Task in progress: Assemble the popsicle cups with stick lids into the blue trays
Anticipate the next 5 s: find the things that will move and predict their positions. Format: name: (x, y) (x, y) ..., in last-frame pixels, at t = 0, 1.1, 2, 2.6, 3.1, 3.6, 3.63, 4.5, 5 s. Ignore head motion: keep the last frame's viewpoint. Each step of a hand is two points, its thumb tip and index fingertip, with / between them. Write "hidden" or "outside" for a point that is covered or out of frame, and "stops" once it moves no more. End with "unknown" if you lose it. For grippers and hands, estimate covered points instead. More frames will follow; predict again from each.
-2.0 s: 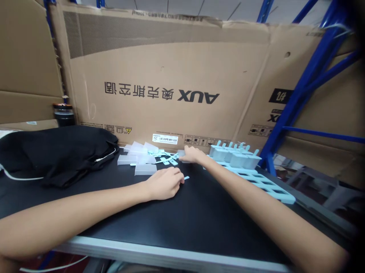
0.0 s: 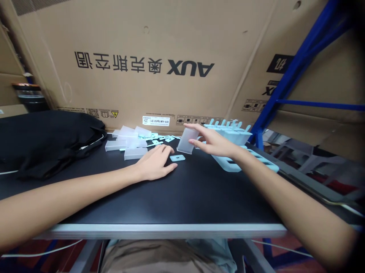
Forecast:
translucent popsicle cup: (188, 140) (176, 152) (167, 153) (176, 156) (177, 158) (177, 156) (177, 156) (176, 155) (181, 140)
light blue slotted lid: (177, 158) (177, 163) (168, 140) (178, 146) (179, 149) (179, 146) (179, 146) (178, 146) (183, 131)
light blue popsicle stick: hidden hidden (183, 138) hidden hidden (184, 143) (183, 141) (179, 139) (186, 123)
left hand: (177, 165)/(174, 156) (176, 164)/(172, 148) (172, 148)/(161, 135) (179, 163)/(175, 154) (180, 166)/(176, 155) (180, 165)/(173, 156) (180, 165)/(173, 157) (180, 165)/(173, 157) (175, 152)/(171, 146)
right hand: (191, 142)/(183, 127) (181, 153)/(170, 138) (190, 145)/(191, 142) (183, 137)/(181, 135) (176, 153)/(170, 152) (189, 150)/(184, 148) (190, 148)/(184, 145) (177, 137)/(176, 133) (182, 133)/(187, 132)

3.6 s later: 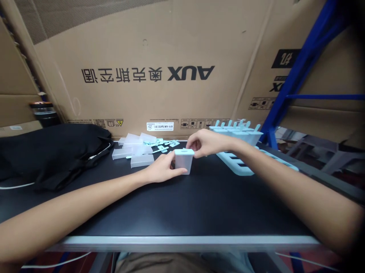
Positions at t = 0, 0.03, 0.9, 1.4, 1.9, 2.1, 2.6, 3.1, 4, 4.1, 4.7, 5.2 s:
translucent popsicle cup: (183, 163) (183, 163) (183, 162) (187, 147) (224, 140) (224, 140) (223, 139) (222, 140) hidden hidden hidden hidden
light blue slotted lid: (184, 152) (184, 151) (184, 151) (188, 136) hidden hidden hidden hidden hidden hidden hidden hidden
light blue slotted lid: hidden hidden hidden hidden hidden hidden hidden hidden hidden hidden (173, 157) (182, 166)
light blue popsicle stick: (190, 148) (188, 147) (184, 145) (189, 128) hidden hidden hidden hidden hidden hidden hidden hidden
left hand: (187, 172)/(180, 162) (187, 171)/(179, 163) (188, 171)/(179, 163) (181, 159)/(176, 152) (182, 172)/(180, 173) (182, 173)/(181, 174) (182, 174)/(180, 174) (179, 169)/(175, 166) (170, 164)/(169, 164) (171, 164)/(169, 163) (168, 164)/(169, 164) (182, 171)/(175, 167)
right hand: (195, 155)/(190, 153) (196, 153)/(189, 151) (181, 144)/(180, 139) (186, 138)/(192, 137) (224, 132)/(232, 133) (221, 134)/(228, 135) (220, 132)/(224, 125) (222, 136)/(225, 134) (181, 146)/(174, 142) (178, 147)/(172, 145) (189, 148)/(187, 149) (195, 151)/(197, 148)

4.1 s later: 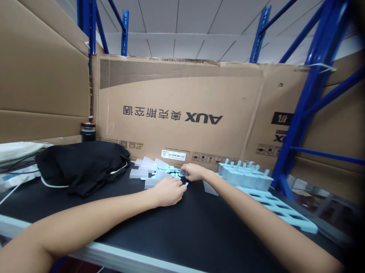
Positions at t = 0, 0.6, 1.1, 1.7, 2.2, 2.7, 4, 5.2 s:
translucent popsicle cup: (210, 188) (210, 188) (208, 185) (205, 181) (197, 193) (197, 194) (212, 184) (201, 179)
light blue slotted lid: hidden (186, 187) (196, 198) (199, 202) (200, 206) (199, 207) (187, 194) (188, 182)
left hand: (183, 193)/(181, 192) (180, 193)/(181, 193) (194, 202)/(187, 197) (195, 207)/(190, 204) (194, 207)/(190, 193) (193, 207)/(189, 196) (187, 199)/(186, 196) (186, 180)/(184, 182)
right hand: (189, 178)/(184, 175) (202, 181)/(199, 182) (206, 186)/(208, 182) (202, 183)/(204, 176) (197, 200)/(189, 186) (199, 197)/(190, 187) (213, 188)/(211, 180) (202, 179)/(204, 170)

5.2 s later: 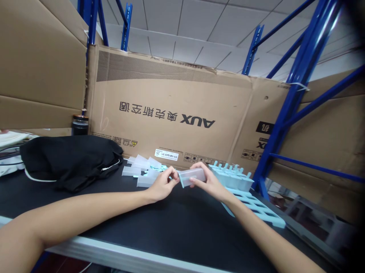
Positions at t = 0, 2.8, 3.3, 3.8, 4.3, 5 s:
translucent popsicle cup: (193, 177) (254, 189) (257, 191) stops
translucent popsicle cup: (146, 181) (142, 178) (160, 187) (161, 166) (166, 185) hidden
light blue slotted lid: (181, 179) (254, 185) (259, 184) stops
light blue slotted lid: hidden hidden hidden (178, 179) (179, 179) (181, 170)
left hand: (179, 177)/(176, 179) (172, 187)/(171, 184) (164, 193)/(162, 183) (167, 170)/(161, 157) (170, 188)/(166, 183) unknown
right hand: (193, 177)/(195, 169) (244, 182)/(257, 179) (175, 179)/(167, 175) (187, 182)/(183, 180) (186, 176)/(183, 173) (183, 171)/(180, 169)

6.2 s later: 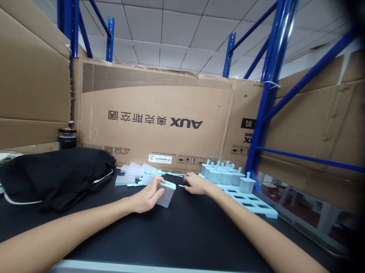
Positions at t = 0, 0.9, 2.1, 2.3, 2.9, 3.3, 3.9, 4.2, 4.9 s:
translucent popsicle cup: (165, 196) (166, 192) hidden hidden (235, 183) stops
translucent popsicle cup: hidden (149, 180) (149, 180) (149, 180) (149, 180) (153, 181) (163, 185) (159, 175) (160, 199)
light blue slotted lid: (168, 184) (169, 182) hidden hidden hidden hidden (234, 177) stops
light blue popsicle stick: (181, 186) (176, 175) hidden hidden hidden hidden (238, 170) stops
left hand: (162, 187)/(165, 183) (165, 194)/(164, 185) (167, 203)/(170, 202) (166, 204)/(169, 204) (166, 205)/(169, 205) (154, 186)/(153, 185) (157, 192)/(162, 186) (158, 182)/(157, 170) (162, 209)/(169, 196)
right hand: (185, 186)/(185, 184) (175, 178)/(175, 180) unknown

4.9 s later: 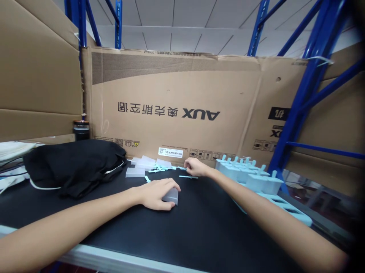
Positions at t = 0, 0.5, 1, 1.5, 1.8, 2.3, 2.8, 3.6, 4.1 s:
translucent popsicle cup: (171, 196) (170, 193) (167, 186) (167, 192) (167, 195) (168, 195) (178, 192) stops
light blue slotted lid: hidden (185, 162) (173, 187) (171, 190) (171, 193) (172, 193) (180, 181) stops
light blue popsicle stick: (188, 177) (188, 177) (188, 177) (188, 177) (183, 177) (185, 175) (194, 169) (185, 171) (183, 172)
left hand: (173, 206)/(180, 193) (173, 203)/(180, 187) (175, 200)/(176, 177) (173, 194)/(177, 187) (171, 198)/(175, 189) (171, 203)/(174, 195) (178, 190)/(182, 177) (180, 195)/(176, 179) (177, 195)/(178, 179)
right hand: (189, 170)/(186, 169) (185, 163)/(188, 163) (175, 185)/(175, 197) (173, 184)/(176, 206) (183, 183)/(183, 181) (190, 178)/(192, 180) (197, 164)/(198, 168) (184, 174)/(187, 179) (183, 177)/(187, 179)

